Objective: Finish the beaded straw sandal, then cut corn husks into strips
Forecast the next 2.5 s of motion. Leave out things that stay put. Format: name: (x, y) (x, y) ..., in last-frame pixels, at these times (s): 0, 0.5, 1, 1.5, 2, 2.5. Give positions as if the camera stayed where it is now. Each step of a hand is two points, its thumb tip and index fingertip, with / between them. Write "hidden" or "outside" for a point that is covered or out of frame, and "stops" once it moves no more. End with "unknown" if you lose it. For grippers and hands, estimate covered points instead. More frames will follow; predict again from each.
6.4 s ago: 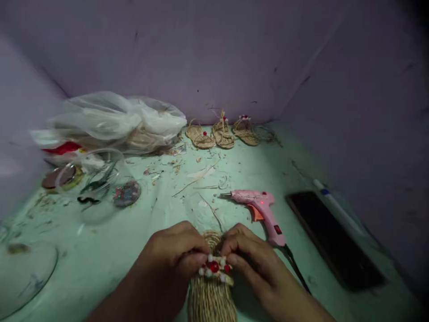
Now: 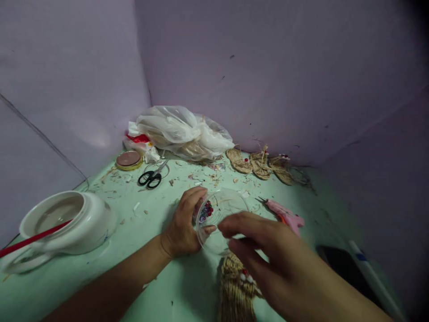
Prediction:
clear plastic cup of beads: (218, 220) (227, 221) (222, 215) (198, 184) stops
small white bead: hidden hidden hidden (287, 246) (283, 257) (260, 228)
left hand: (215, 228)/(208, 193) (211, 227)/(216, 197) (211, 222)/(212, 192) (200, 216)/(181, 189) (280, 257)/(291, 260) (259, 230)/(257, 233)

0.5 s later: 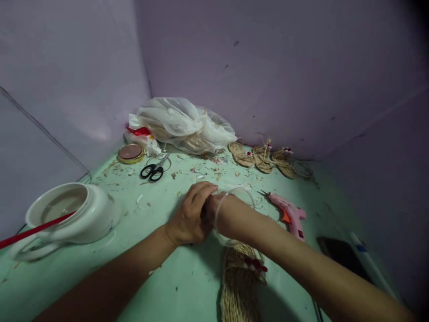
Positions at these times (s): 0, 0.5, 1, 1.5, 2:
clear plastic cup of beads: (229, 213) (224, 207) (200, 177) stops
small white bead: hidden hidden (289, 236) (285, 246) (263, 219)
left hand: (213, 219)/(219, 189) (213, 214)/(215, 184) (203, 207)/(183, 181) (283, 247)/(293, 250) (262, 221)/(260, 223)

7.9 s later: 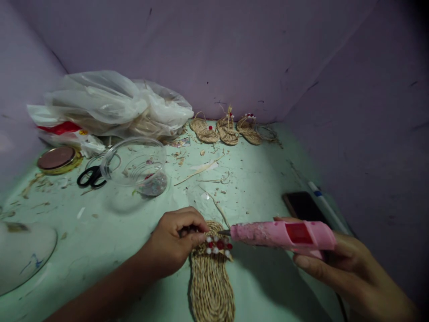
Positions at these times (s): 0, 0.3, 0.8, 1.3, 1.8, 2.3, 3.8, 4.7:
woven straw sandal with red and white beads: (211, 273) (211, 273) (211, 273) (211, 273) (211, 277) (212, 276) (209, 272) (207, 246)
pink hot glue gun: (285, 235) (285, 235) (283, 187) (269, 190) stops
small white bead: (206, 233) (207, 234) (198, 218) (200, 226) (207, 232) (210, 241) hidden hidden
left hand: (206, 234)/(207, 239) (207, 234)/(205, 239) (198, 217)/(198, 220) (200, 227)/(201, 234) (208, 235)/(209, 240) (208, 237)/(211, 244) (200, 273)/(193, 276) (206, 268)/(197, 250)
right hand: (292, 255)/(277, 227) (291, 255)/(278, 229) (286, 201)/(277, 203) (257, 236)/(252, 214) (224, 267)/(216, 220) (224, 265)/(216, 222) (234, 281)/(236, 273) (221, 273)/(229, 248)

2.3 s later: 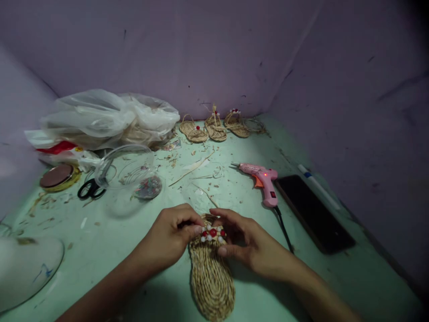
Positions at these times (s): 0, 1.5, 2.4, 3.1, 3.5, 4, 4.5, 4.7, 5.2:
woven straw sandal with red and white beads: (212, 266) (210, 263) (201, 237) (204, 237) (207, 243) (197, 225) (196, 229) (197, 230) (202, 231)
left hand: (201, 227)/(205, 234) (197, 262)/(192, 266) (197, 253)/(191, 240) (192, 244)/(193, 242) (195, 245)/(200, 241) (189, 236)/(186, 231) (184, 240)/(184, 229) (188, 240)/(187, 241) (189, 235)/(185, 247)
right hand: (218, 251)/(209, 214) (230, 265)/(233, 259) (214, 257)/(221, 235) (231, 233)/(231, 220) (226, 235)/(227, 231) (239, 232)/(232, 236) (213, 269)/(205, 249) (210, 262)/(210, 230) (214, 240)/(212, 235)

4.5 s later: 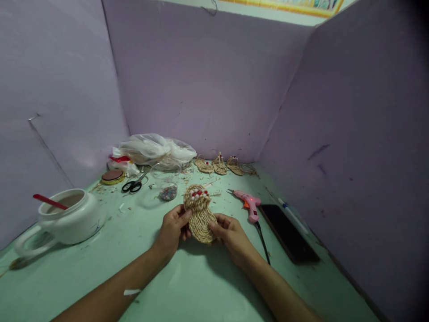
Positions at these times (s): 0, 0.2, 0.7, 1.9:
woven straw sandal with red and white beads: (200, 214) (200, 216) (202, 229) (202, 227)
left hand: (194, 211)/(193, 213) (196, 213)/(193, 221) (193, 224)/(189, 231) (194, 224)/(191, 234)

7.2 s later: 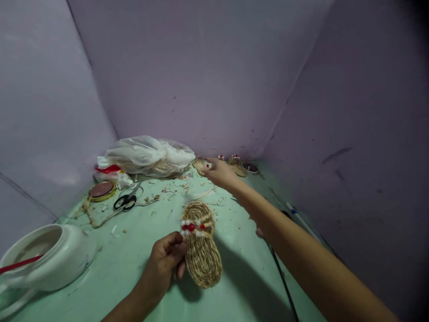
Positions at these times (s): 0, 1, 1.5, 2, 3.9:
woven straw sandal with red and white beads: (201, 245) (245, 169) (246, 173) stops
pink hot glue gun: (259, 231) (259, 231) (252, 202) (255, 206) (251, 209)

